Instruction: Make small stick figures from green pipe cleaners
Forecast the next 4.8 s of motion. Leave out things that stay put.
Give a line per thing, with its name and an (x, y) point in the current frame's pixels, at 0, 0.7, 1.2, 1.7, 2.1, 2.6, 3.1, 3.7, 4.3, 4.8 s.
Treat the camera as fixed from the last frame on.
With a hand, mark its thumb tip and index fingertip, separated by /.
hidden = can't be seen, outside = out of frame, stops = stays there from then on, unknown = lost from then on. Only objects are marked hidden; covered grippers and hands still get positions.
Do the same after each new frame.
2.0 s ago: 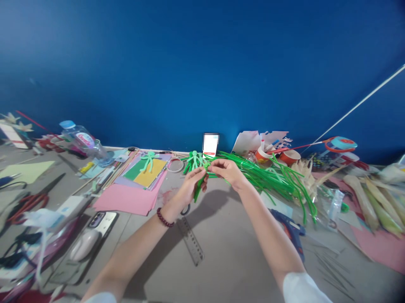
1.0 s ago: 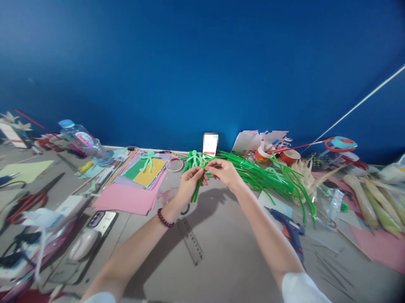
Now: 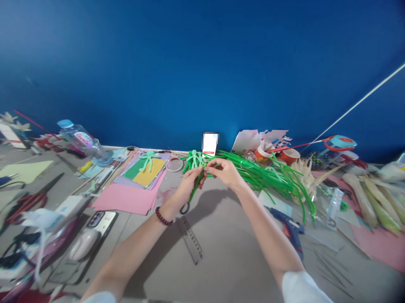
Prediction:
folded green pipe cleaner figure: (199, 178) (198, 178) (200, 178) (200, 171) (200, 168) (198, 176) stops
left hand: (204, 167)/(206, 176) (202, 167)/(202, 179) (203, 168)/(206, 180) (205, 173)/(203, 166) (202, 170)/(201, 165) (204, 169)/(202, 166) (204, 168)/(203, 169) (205, 168)/(206, 173) (206, 168)/(206, 179) (202, 164)/(206, 173)

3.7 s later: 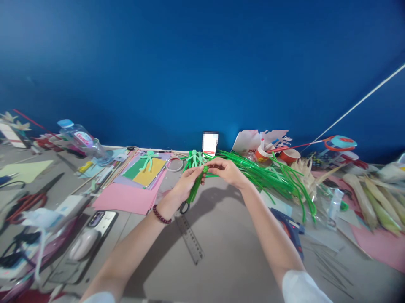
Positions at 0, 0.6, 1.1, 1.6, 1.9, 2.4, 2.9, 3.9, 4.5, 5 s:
left hand: (205, 167)/(206, 173) (206, 168)/(206, 179) (203, 164)/(206, 173) (206, 169)/(207, 172) (204, 167)/(205, 171) (205, 169)/(207, 174) (202, 164)/(206, 179) (203, 165)/(207, 180) (205, 167)/(205, 176) (206, 169)/(203, 183)

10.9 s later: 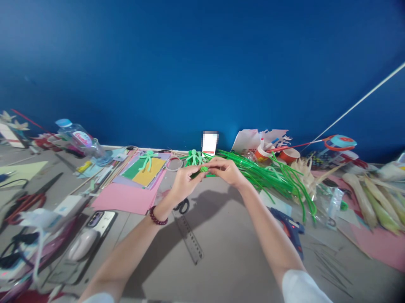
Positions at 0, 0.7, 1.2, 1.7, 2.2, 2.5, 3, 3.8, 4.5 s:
folded green pipe cleaner figure: (202, 170) (202, 169) (199, 178) (200, 173) (200, 173) (200, 170) (197, 172) (201, 172) (205, 171)
left hand: (205, 173)/(204, 179) (205, 169)/(203, 167) (204, 172)/(204, 175) (205, 174)/(205, 171) (205, 169)/(206, 174) (203, 167)/(202, 175) (201, 164)/(202, 170) unknown

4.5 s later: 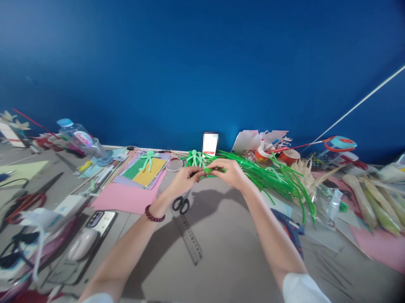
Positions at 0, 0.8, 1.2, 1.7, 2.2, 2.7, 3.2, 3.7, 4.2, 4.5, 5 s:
left hand: (206, 172)/(203, 181) (205, 172)/(202, 181) (206, 172)/(205, 179) (203, 174)/(206, 179) (202, 169)/(201, 180) (204, 168)/(203, 176) (202, 166)/(202, 173) (203, 167)/(203, 175) (205, 168)/(204, 177) (204, 170)/(200, 179) (203, 168)/(199, 177)

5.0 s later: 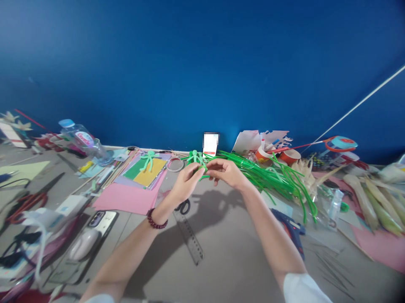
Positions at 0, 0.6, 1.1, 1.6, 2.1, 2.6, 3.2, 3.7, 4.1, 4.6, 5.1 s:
left hand: (204, 168)/(200, 177) (209, 174)/(208, 179) (211, 176)/(212, 173) (208, 175)/(210, 171) (206, 173)/(207, 168) (206, 173)/(204, 171) (204, 172)/(206, 167) (201, 171)/(203, 171) stops
right hand: (206, 175)/(205, 170) (215, 174)/(215, 174) (213, 173)/(213, 174) (210, 170)/(209, 170) (211, 170)/(209, 166) (208, 173)/(207, 168) (209, 170)/(211, 166) (208, 170)/(207, 165) stops

